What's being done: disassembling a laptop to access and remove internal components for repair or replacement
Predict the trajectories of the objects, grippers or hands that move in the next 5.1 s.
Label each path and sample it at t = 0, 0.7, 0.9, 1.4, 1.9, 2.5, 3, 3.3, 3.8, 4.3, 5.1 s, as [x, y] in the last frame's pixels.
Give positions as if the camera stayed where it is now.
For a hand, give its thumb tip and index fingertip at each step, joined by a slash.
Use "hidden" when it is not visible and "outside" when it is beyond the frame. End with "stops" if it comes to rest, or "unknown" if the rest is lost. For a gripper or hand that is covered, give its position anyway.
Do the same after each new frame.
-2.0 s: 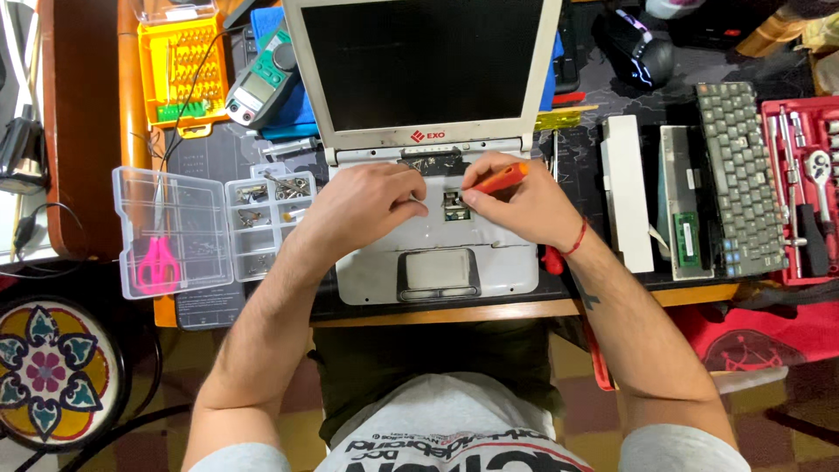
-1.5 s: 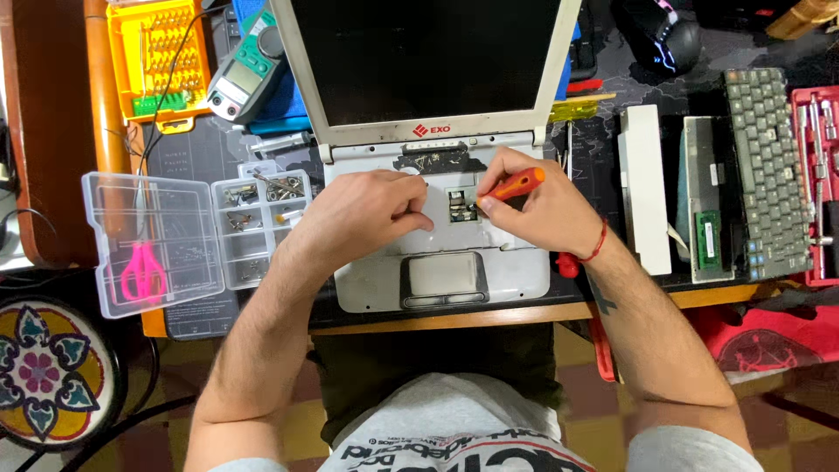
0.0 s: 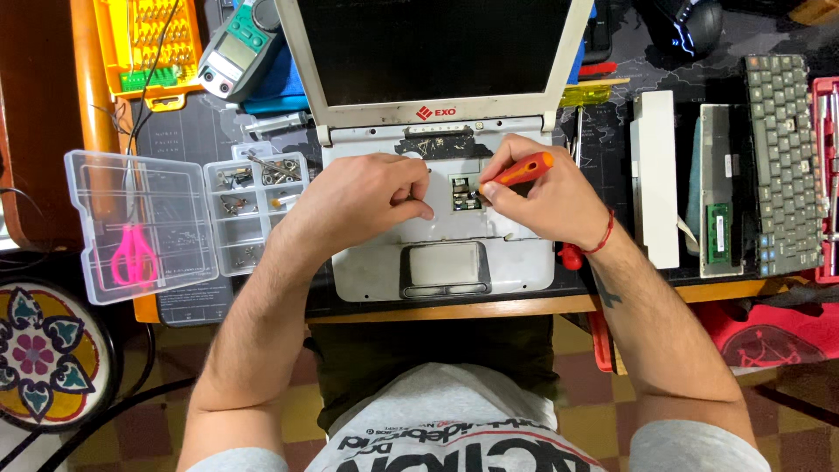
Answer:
left hand: [423, 209]/[414, 200] [423, 210]/[412, 201] [422, 209]/[413, 201] [421, 209]/[412, 201] [423, 211]/[412, 200] [423, 211]/[414, 201] [422, 211]/[413, 199] [422, 212]/[413, 200] [424, 213]/[413, 201] [446, 217]/[440, 202] [454, 230]/[458, 206]

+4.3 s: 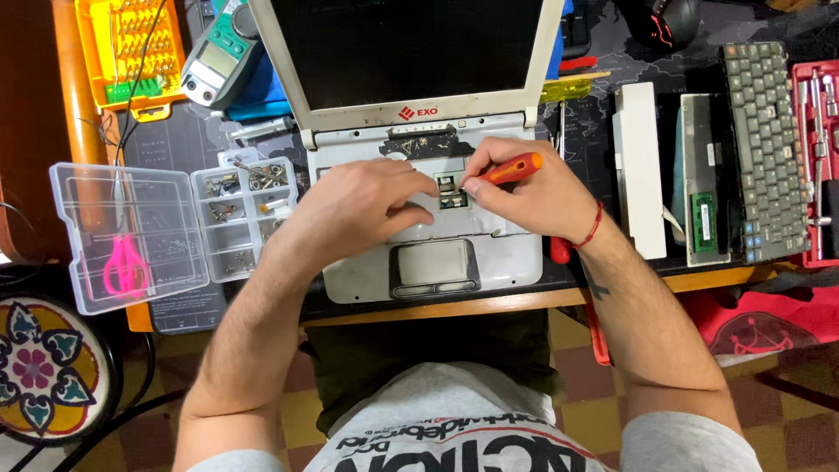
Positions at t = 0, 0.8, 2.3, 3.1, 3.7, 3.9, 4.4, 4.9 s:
orange-handled screwdriver: [503, 172] [514, 167] [512, 164] [509, 185] [493, 188] [487, 179] [498, 186] [503, 170]
left hand: [432, 215]/[425, 200] [441, 227]/[445, 204] [442, 235]/[447, 206] [443, 236]/[442, 204] [442, 324]/[448, 247] [447, 306]/[452, 241] [456, 284]/[448, 216] [451, 218]/[448, 203]
right hand: [470, 190]/[468, 184] [476, 180]/[472, 180] [476, 177]/[474, 177] [469, 180]/[453, 178] [469, 169]/[461, 171] [471, 160]/[455, 160] [453, 182]/[447, 174] [462, 172]/[461, 168]

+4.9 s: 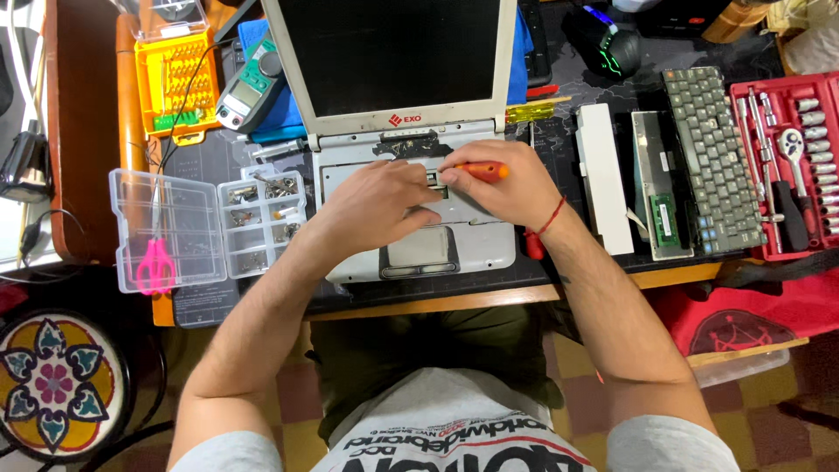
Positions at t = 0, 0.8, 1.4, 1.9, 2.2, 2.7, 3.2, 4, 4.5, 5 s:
orange-handled screwdriver: [476, 170] [486, 154] [487, 163] [488, 162] [488, 162] [483, 170] stops
left hand: [436, 217]/[435, 206] [431, 207]/[433, 194] [430, 202]/[425, 202] [433, 200]/[428, 201] [429, 198]/[427, 195] [424, 197]/[421, 197] [429, 205]/[424, 197] [434, 209]/[427, 197] [429, 209]/[425, 191] [427, 208]/[423, 190]
right hand: [441, 173]/[441, 170] [453, 147]/[450, 172] [459, 169]/[456, 176] [458, 169]/[455, 177] [458, 170]/[457, 178] [457, 178]/[455, 182] stops

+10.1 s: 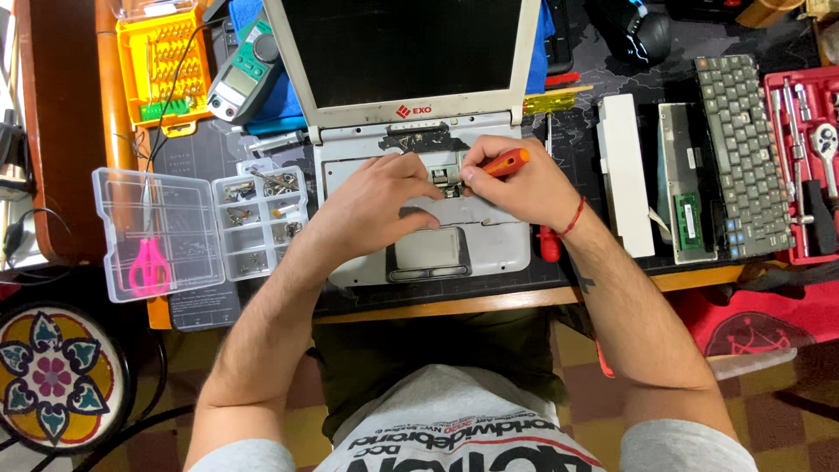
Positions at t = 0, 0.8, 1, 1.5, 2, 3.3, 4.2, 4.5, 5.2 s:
right hand: [465, 175]/[463, 179] [463, 182]/[461, 181] [459, 188]/[459, 184] [467, 184]/[463, 183] [469, 187]/[463, 178] [465, 190]/[459, 181] stops

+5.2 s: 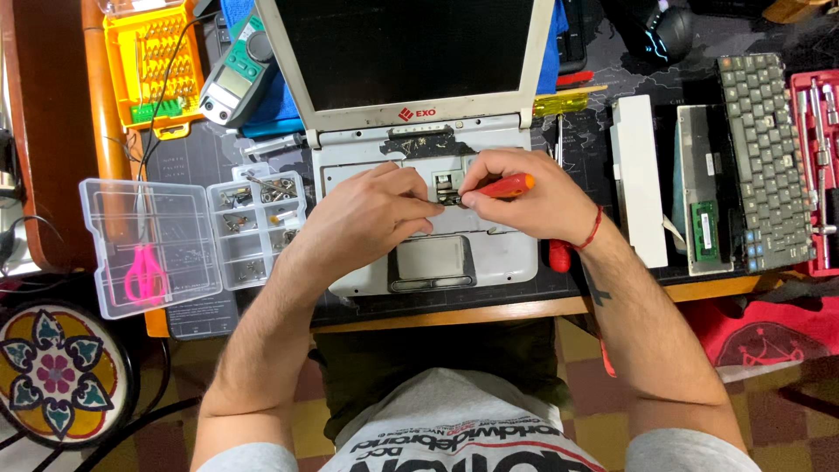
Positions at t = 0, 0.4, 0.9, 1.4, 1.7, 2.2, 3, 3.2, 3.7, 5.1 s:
orange-handled screwdriver: [498, 187] [499, 189] [500, 187] [499, 189] [501, 187] [493, 164] [428, 150] [430, 148] [428, 151] [504, 172]
left hand: [434, 228]/[427, 222] [434, 223]/[428, 211] [434, 225]/[429, 220] [434, 227]/[432, 220] [433, 227]/[431, 220] [436, 235]/[431, 223] [433, 264]/[440, 210] [430, 262]/[439, 212] [433, 259]/[440, 213] [433, 246]/[439, 215]
right hand: [469, 204]/[463, 193] [468, 206]/[464, 194] [470, 203]/[467, 193] [467, 206]/[465, 194] [471, 203]/[465, 193] [455, 183]/[456, 171] [420, 174]/[443, 164] [421, 171]/[443, 163] [421, 178]/[442, 165] [474, 199]/[474, 178]

